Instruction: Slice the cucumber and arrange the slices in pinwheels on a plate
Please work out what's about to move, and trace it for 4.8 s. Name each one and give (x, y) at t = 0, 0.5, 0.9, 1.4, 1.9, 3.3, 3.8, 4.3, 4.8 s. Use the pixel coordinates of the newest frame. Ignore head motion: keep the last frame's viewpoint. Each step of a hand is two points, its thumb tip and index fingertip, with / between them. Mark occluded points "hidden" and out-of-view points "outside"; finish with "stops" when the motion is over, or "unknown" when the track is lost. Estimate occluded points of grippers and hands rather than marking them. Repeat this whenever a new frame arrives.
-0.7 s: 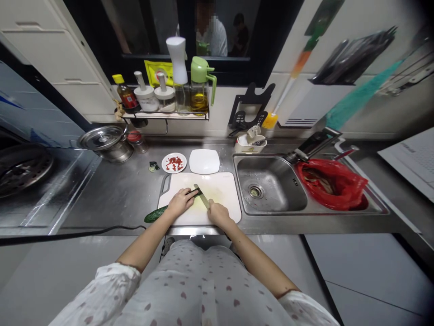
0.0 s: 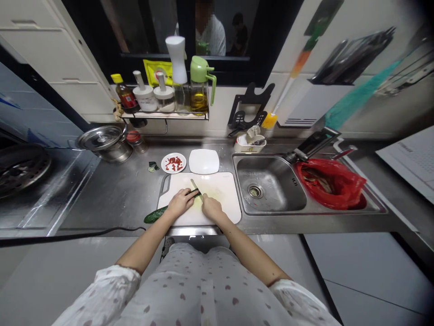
kitchen knife with black handle: (199, 192) (209, 193) (209, 196) (212, 198) (215, 199) (220, 195) (212, 192) (204, 192) (202, 193)
thin round cucumber slice: hidden hidden (201, 187) (200, 190) hidden (175, 177) stops
left hand: (193, 198)/(198, 191) (193, 199)/(197, 190) (186, 191)/(185, 186) (200, 192)/(199, 185) (198, 189)/(199, 188) (172, 177)/(173, 176) (189, 190)/(190, 189) (194, 194)/(197, 191) (194, 194)/(197, 191)
right hand: (206, 204)/(204, 199) (215, 200)/(214, 198) (216, 205)/(216, 194) (218, 206)/(216, 194) (220, 208)/(219, 197) (226, 205)/(227, 197) (219, 200)/(218, 200) (210, 201)/(209, 201) (209, 202)/(208, 202)

